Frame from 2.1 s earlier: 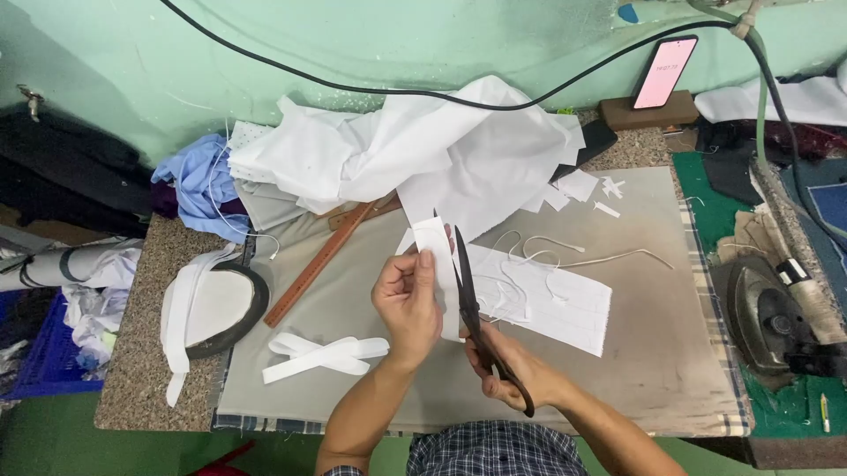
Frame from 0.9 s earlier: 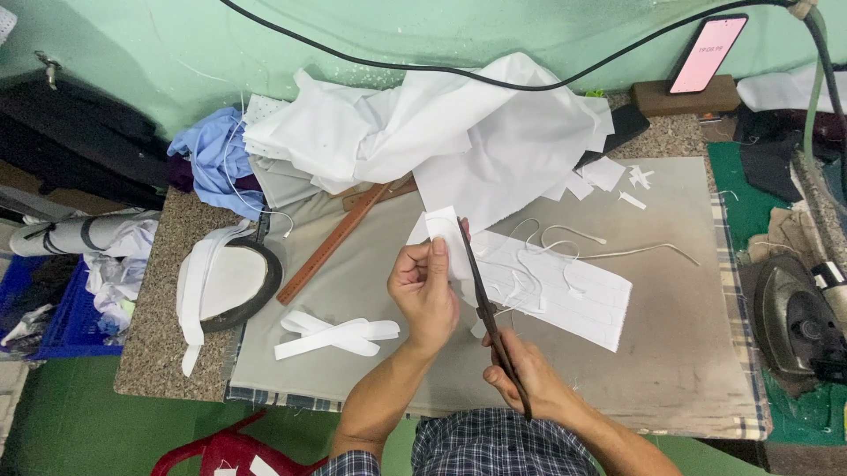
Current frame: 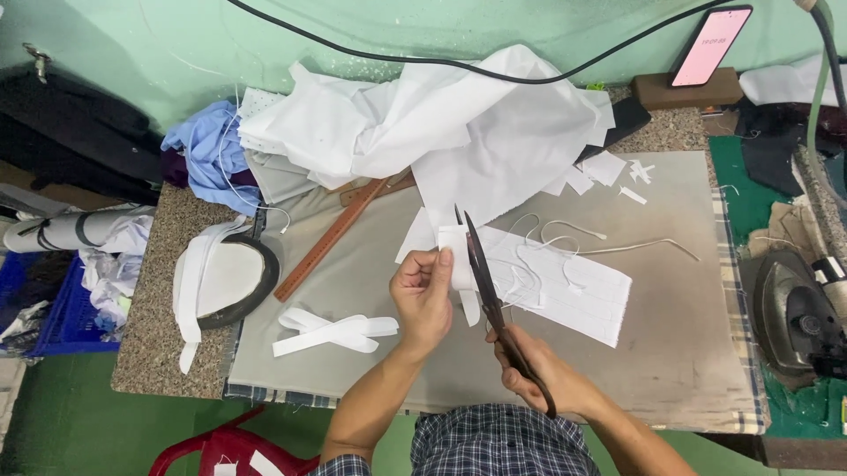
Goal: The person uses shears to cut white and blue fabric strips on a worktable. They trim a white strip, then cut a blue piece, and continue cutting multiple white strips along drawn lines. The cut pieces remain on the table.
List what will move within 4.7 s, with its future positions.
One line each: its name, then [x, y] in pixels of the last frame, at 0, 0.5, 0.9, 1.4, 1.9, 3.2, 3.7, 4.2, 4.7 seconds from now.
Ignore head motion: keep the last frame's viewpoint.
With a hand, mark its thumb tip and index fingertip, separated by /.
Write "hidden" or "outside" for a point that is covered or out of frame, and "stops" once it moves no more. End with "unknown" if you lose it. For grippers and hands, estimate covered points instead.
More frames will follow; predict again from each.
large dark tailor's shears: [494, 312] [494, 310] [490, 313] [517, 289] [488, 314] [492, 311] [492, 310] [495, 302] [496, 301]
folded white fabric strip: [458, 262] [465, 270] [464, 272] [475, 292] [466, 279] [464, 282] [462, 282] [475, 276] [476, 277]
left hand: [446, 255]/[448, 267] [455, 263]/[455, 268] [453, 263]/[453, 275] [470, 278]/[471, 281] [452, 258]/[454, 267] [450, 253]/[452, 268] [450, 254]/[453, 267] [466, 258]/[465, 274] [467, 260]/[465, 277]
right hand: [502, 370]/[485, 354] [490, 364]/[488, 353] [488, 381]/[476, 337] [500, 362]/[496, 298] [484, 372]/[491, 360] [487, 368]/[485, 351] [485, 366]/[490, 355] [484, 373]/[477, 319] [483, 372]/[483, 340]

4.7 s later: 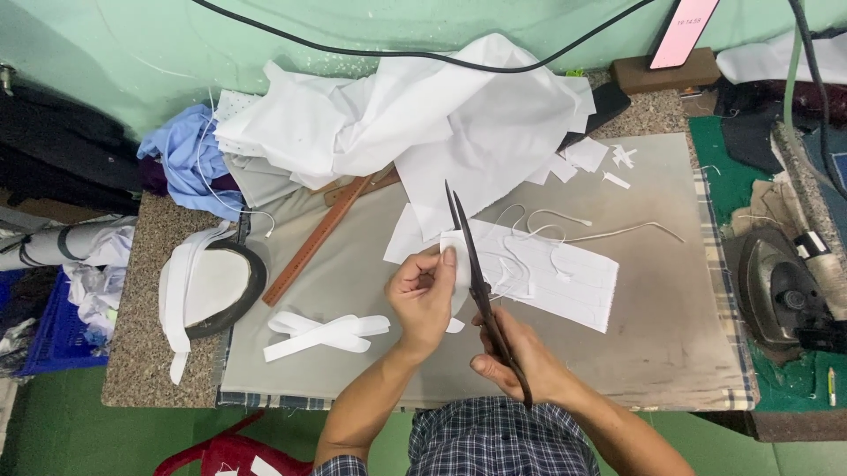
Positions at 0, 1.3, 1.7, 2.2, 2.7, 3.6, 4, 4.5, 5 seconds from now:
large dark tailor's shears: [482, 294] [486, 292] [487, 292] [489, 294] [490, 295] [493, 298] stops
folded white fabric strip: [459, 271] [455, 276] [454, 276] [452, 278] [448, 281] stops
right hand: [472, 366]/[471, 333] [479, 357]/[482, 331] [480, 355]/[485, 329] [482, 355]/[487, 331] [486, 354]/[492, 334] [491, 359]/[498, 336] [493, 360]/[499, 340] [495, 360]/[501, 340] [500, 360]/[505, 342]

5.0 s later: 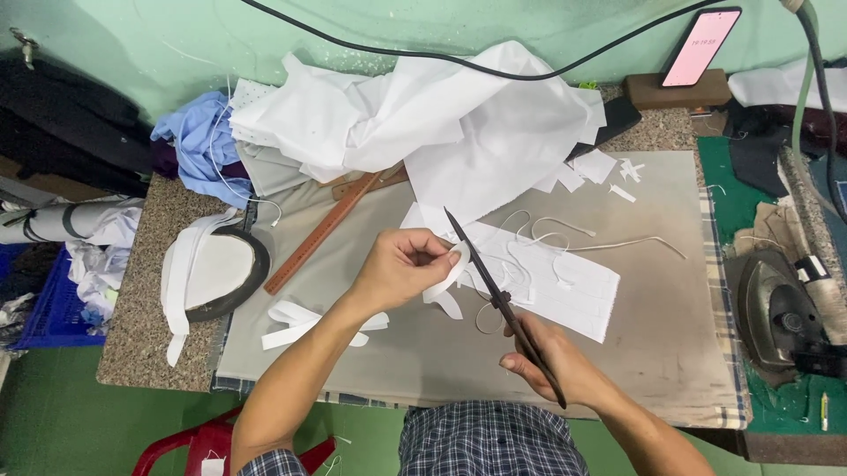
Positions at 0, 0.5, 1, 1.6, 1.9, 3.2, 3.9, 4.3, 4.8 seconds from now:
large dark tailor's shears: [502, 301] [629, 256] [573, 161] [407, 237] [486, 302] [552, 415] [541, 364] [496, 311] [494, 311]
folded white fabric strip: [449, 278] [498, 297] [516, 284] [406, 296] [430, 310] stops
left hand: [456, 257]/[449, 269] [522, 266]/[529, 255] [558, 350]/[564, 349] [474, 414]/[484, 411] [407, 457]/[404, 443] [476, 386]/[466, 342] [482, 386]/[468, 342] [481, 382]/[469, 342] [473, 375]/[460, 334]
right hand: [500, 359]/[505, 341] [555, 324]/[583, 289] [503, 228]/[544, 192] [394, 275]/[410, 256] [484, 339]/[492, 314] [559, 464]/[563, 448] [536, 409]/[547, 390] [486, 348]/[508, 336] [482, 349]/[510, 338]

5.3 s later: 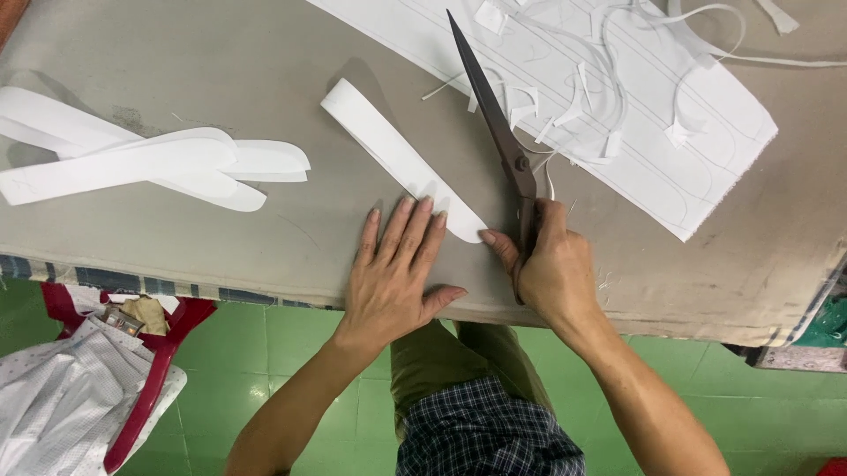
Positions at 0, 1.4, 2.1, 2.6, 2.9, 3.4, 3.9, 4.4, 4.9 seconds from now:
large dark tailor's shears: [519, 165] [523, 166] [521, 166] [556, 313] [565, 353] [547, 332] [547, 325] [554, 325] [552, 314]
left hand: [468, 291]/[445, 216] [470, 292]/[456, 218] [483, 310]/[471, 234] stops
right hand: [486, 234]/[535, 216] [483, 235]/[538, 215] [483, 235]/[537, 214] [560, 391]/[559, 359] [577, 421]/[575, 404] [555, 401]/[548, 381] [554, 388]/[552, 373] [569, 391]/[561, 372] [562, 381]/[562, 360]

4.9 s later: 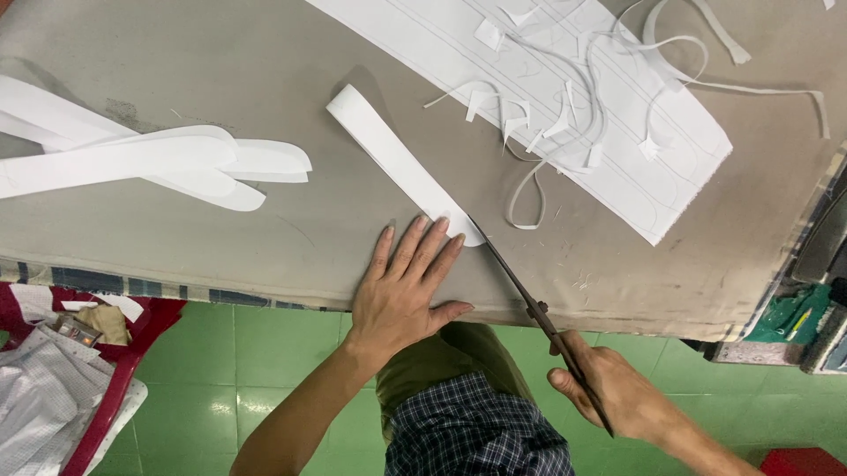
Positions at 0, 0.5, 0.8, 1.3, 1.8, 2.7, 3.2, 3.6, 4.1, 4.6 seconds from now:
large dark tailor's shears: [539, 312] [540, 310] [542, 308] [539, 305] [583, 301] [548, 345] [520, 348] [510, 336] [513, 336] [517, 336]
folded white fabric strip: [405, 165] [405, 165] [405, 165] [405, 165] [402, 164] [407, 197] stops
left hand: [476, 306]/[462, 235] [476, 306]/[462, 233] [476, 304]/[457, 231] [477, 305]/[457, 231] [412, 229]/[478, 197] [459, 315]/[445, 249] [458, 324]/[443, 251] stops
right hand: [550, 375]/[547, 355] [552, 369]/[557, 365] [559, 370]/[553, 351] [555, 361]/[566, 367] [579, 366]/[576, 346] [554, 407]/[554, 386] [537, 413]/[524, 402] [515, 398]/[512, 385] [513, 393]/[514, 387] [523, 393]/[525, 388]

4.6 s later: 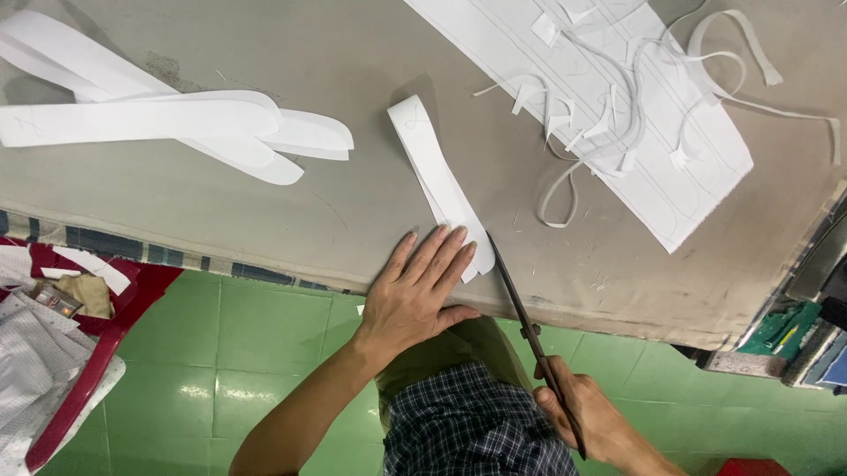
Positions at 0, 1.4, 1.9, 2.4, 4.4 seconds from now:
large dark tailor's shears: [531, 333] [535, 323] [533, 320] [601, 290] [598, 156]
folded white fabric strip: [441, 186] [441, 186] [441, 186] [446, 208] [221, 118]
left hand: [485, 315]/[474, 242] [485, 316]/[474, 243] [486, 319]/[475, 246] [425, 141]/[403, 154] unknown
right hand: [535, 390]/[535, 385] [541, 379]/[536, 370] [540, 376]/[542, 373] [569, 350]/[590, 327] [559, 195]/[606, 176]

